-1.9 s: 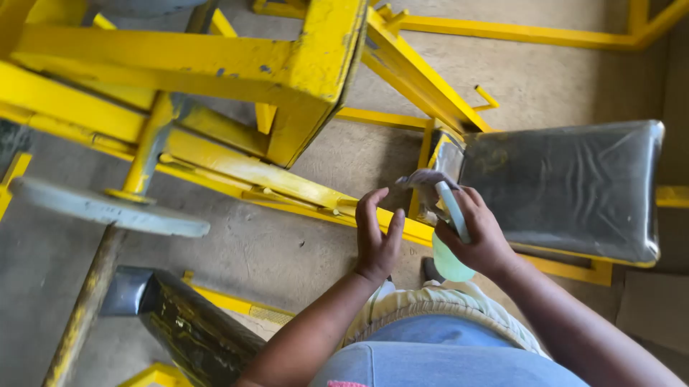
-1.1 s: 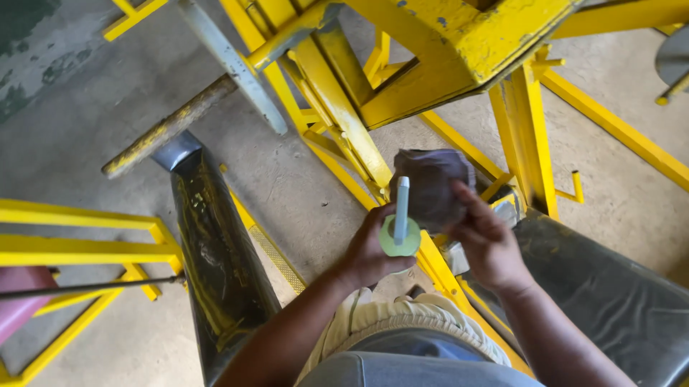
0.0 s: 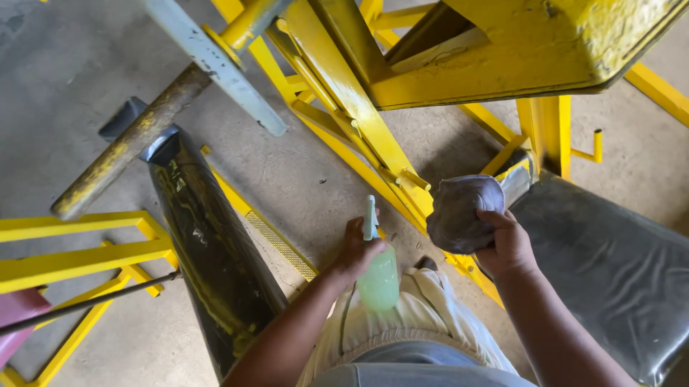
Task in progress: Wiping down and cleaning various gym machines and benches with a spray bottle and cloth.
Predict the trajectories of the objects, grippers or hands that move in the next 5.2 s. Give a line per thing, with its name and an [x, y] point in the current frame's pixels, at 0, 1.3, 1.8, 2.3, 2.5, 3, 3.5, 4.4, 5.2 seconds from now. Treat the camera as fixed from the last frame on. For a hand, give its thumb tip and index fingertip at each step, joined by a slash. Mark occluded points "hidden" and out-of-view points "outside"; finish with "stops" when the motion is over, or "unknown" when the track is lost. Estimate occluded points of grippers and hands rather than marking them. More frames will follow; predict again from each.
green spray bottle: [376, 263] [347, 220] [359, 213] [339, 216] [337, 213] [351, 231] [365, 241] [395, 268] [371, 247]
round blue and lilac cleaning cloth: [465, 213] [365, 126] [399, 165] [320, 29] [334, 66] [369, 135] [398, 178] [482, 233] [394, 200]
left hand: [382, 243]/[372, 213] [360, 218]/[345, 182] [376, 211]/[359, 170] [354, 206]/[333, 173] [352, 207]/[330, 174] [366, 228]/[348, 191] [380, 239]/[364, 204] [415, 249]/[403, 242] [382, 245]/[378, 224]
right hand: [482, 211]/[478, 197] [359, 162]/[354, 123] [413, 185]/[400, 168] [335, 75]/[313, 30] [339, 120]/[314, 84] [385, 171]/[363, 150] [401, 197]/[394, 191] [497, 244]/[489, 219] [389, 216]/[394, 197]

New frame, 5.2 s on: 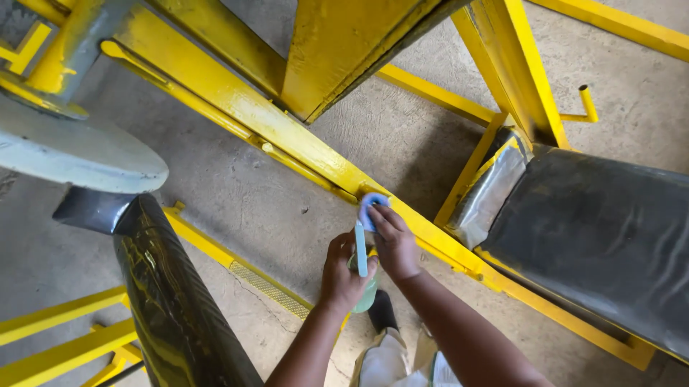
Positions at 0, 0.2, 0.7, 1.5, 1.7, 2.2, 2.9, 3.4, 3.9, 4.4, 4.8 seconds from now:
green spray bottle: [363, 268] [347, 267] [348, 261] [382, 282] [385, 287] [400, 290] [412, 294] [411, 288] [451, 297] [473, 288] [446, 283]
round blue and lilac cleaning cloth: [374, 211] [357, 202] [420, 226] [461, 247] [446, 236] [465, 239] [445, 227] [475, 252] [452, 240] [505, 261] [496, 250]
left hand: [375, 263]/[364, 241] [360, 261]/[344, 234] [362, 257]/[352, 233] [396, 282]/[392, 261] [399, 287]/[391, 253] [411, 287]/[406, 258] [422, 279]/[412, 268] [421, 283]/[413, 261] [463, 304]/[461, 279] [482, 297]/[482, 271] [454, 283]/[449, 259]
right hand: [374, 229]/[373, 208] [360, 221]/[359, 195] [415, 228]/[423, 221] [451, 271]/[458, 242] [443, 233]/[445, 240] [456, 264]/[453, 236] [445, 261]/[444, 230] [463, 275]/[463, 248] [437, 261]/[441, 236] [491, 278]/[503, 252] [480, 266]/[485, 239]

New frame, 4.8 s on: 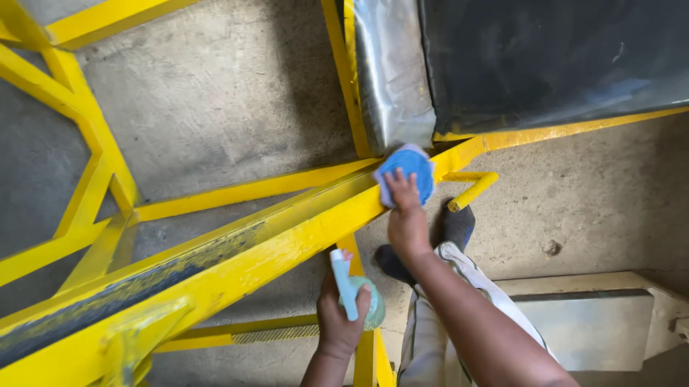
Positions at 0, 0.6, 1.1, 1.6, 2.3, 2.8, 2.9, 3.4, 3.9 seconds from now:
green spray bottle: [356, 296] [327, 325] [335, 323] [338, 342] [465, 314] [591, 262] [613, 245] outside outside
round blue and lilac cleaning cloth: [406, 176] [322, 238] [335, 229] [374, 225] [459, 267] [610, 205] outside outside outside
left hand: [366, 288]/[346, 257] [331, 315]/[304, 289] [344, 314]/[313, 291] [342, 329]/[311, 304] [481, 326]/[463, 269] [613, 271]/[586, 211] [637, 255]/[608, 194] outside outside
right hand: [401, 209]/[385, 175] [335, 278]/[310, 265] [332, 274]/[312, 247] [385, 265]/[355, 253] [475, 269]/[454, 246] [620, 217]/[610, 196] outside outside outside

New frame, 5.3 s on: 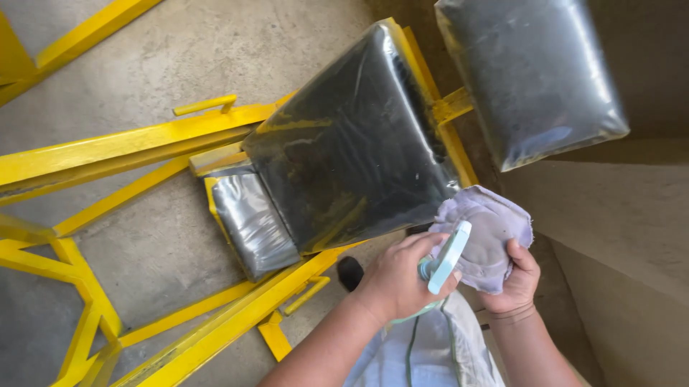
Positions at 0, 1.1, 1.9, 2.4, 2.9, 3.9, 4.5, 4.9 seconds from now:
green spray bottle: [437, 269] [427, 215] [420, 211] [425, 216] [426, 213] [430, 207] [397, 223] [390, 225]
round blue and lilac cleaning cloth: [482, 236] [494, 135] [485, 174] [470, 91] [446, 61] [434, 8] [470, 149] [425, 185]
left hand: [458, 278]/[443, 234] [444, 213]/[424, 181] [436, 208]/[421, 176] [441, 215]/[423, 182] [442, 212]/[426, 179] [450, 209]/[435, 173] [417, 219]/[399, 189] [409, 222]/[391, 191]
right hand: [511, 242]/[481, 213] [469, 166]/[453, 130] [466, 204]/[446, 183] [441, 131]/[428, 108] [415, 112]/[402, 86] [432, 16]/[438, 3] [444, 176]/[434, 150] [402, 216]/[396, 189]

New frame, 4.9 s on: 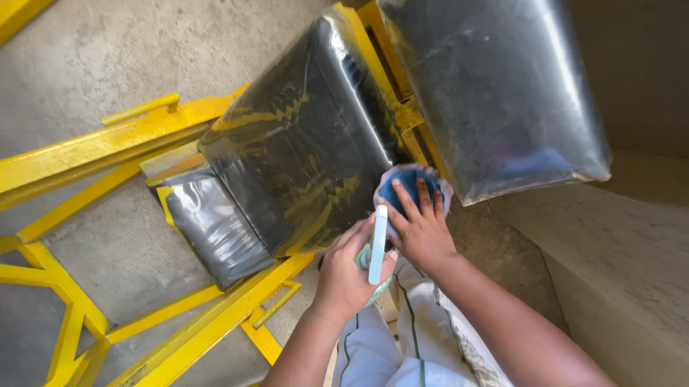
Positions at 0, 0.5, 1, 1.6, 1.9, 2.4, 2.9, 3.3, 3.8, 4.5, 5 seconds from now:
green spray bottle: [372, 258] [379, 259] [369, 257] [369, 264] [370, 265] [373, 268] [390, 270] [387, 274] [350, 278] [325, 281] [302, 279]
round blue and lilac cleaning cloth: [413, 197] [393, 164] [388, 81] [400, 188] [394, 35] [388, 227] [451, 225] [456, 226] [385, 235] [378, 61] [328, 248]
left hand: [394, 256]/[374, 216] [398, 259]/[378, 217] [387, 255]/[365, 218] [383, 264]/[361, 226] [384, 267]/[359, 229] [388, 269]/[367, 235] [403, 267]/[390, 249] [395, 279]/[384, 261] [360, 283]/[339, 253] [335, 280]/[316, 253] [312, 277]/[289, 254]
right hand: [386, 230]/[380, 200] [381, 197]/[366, 171] [365, 126]/[353, 99] [395, 228]/[375, 211] [358, 69]/[351, 44] [392, 270]/[374, 254] [455, 258]/[430, 247] [460, 260]/[434, 249] [393, 272]/[378, 267] [352, 88]/[355, 74] [333, 281]/[321, 265]

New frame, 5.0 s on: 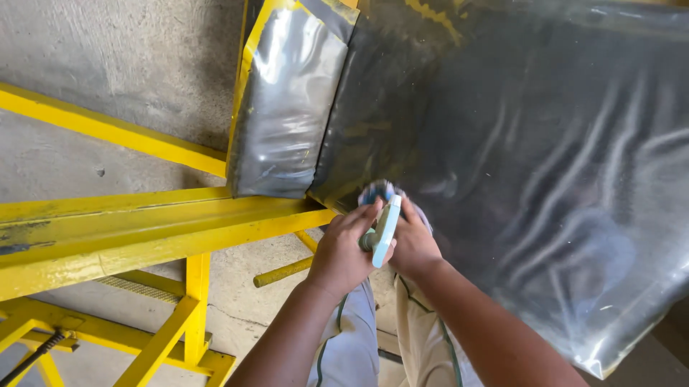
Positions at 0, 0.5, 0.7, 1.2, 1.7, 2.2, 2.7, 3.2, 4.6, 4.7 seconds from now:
green spray bottle: [378, 238] [363, 230] [357, 230] [332, 232] [327, 235] [296, 246] [280, 249] [284, 249] [429, 300] [451, 298]
round blue and lilac cleaning cloth: [392, 206] [562, 86] [504, 46] [345, 189] [483, 1] [341, 177] [278, 184] [411, 46] [522, 183] [641, 182]
left hand: [393, 243]/[377, 199] [379, 231]/[359, 193] [372, 232]/[351, 194] [345, 237]/[324, 199] [341, 236]/[321, 202] [308, 236]/[295, 218] [292, 237]/[271, 214] [295, 239]/[277, 217] [444, 295]/[425, 250] [464, 295]/[449, 248]
right hand: [379, 245]/[371, 218] [518, 121]/[522, 100] [451, 69]/[465, 40] [345, 239]/[331, 209] [441, 32]/[437, 17] [352, 194]/[340, 188] [279, 226]/[255, 209] [393, 79]/[390, 59] [506, 223]/[497, 198] [597, 222]/[593, 192]

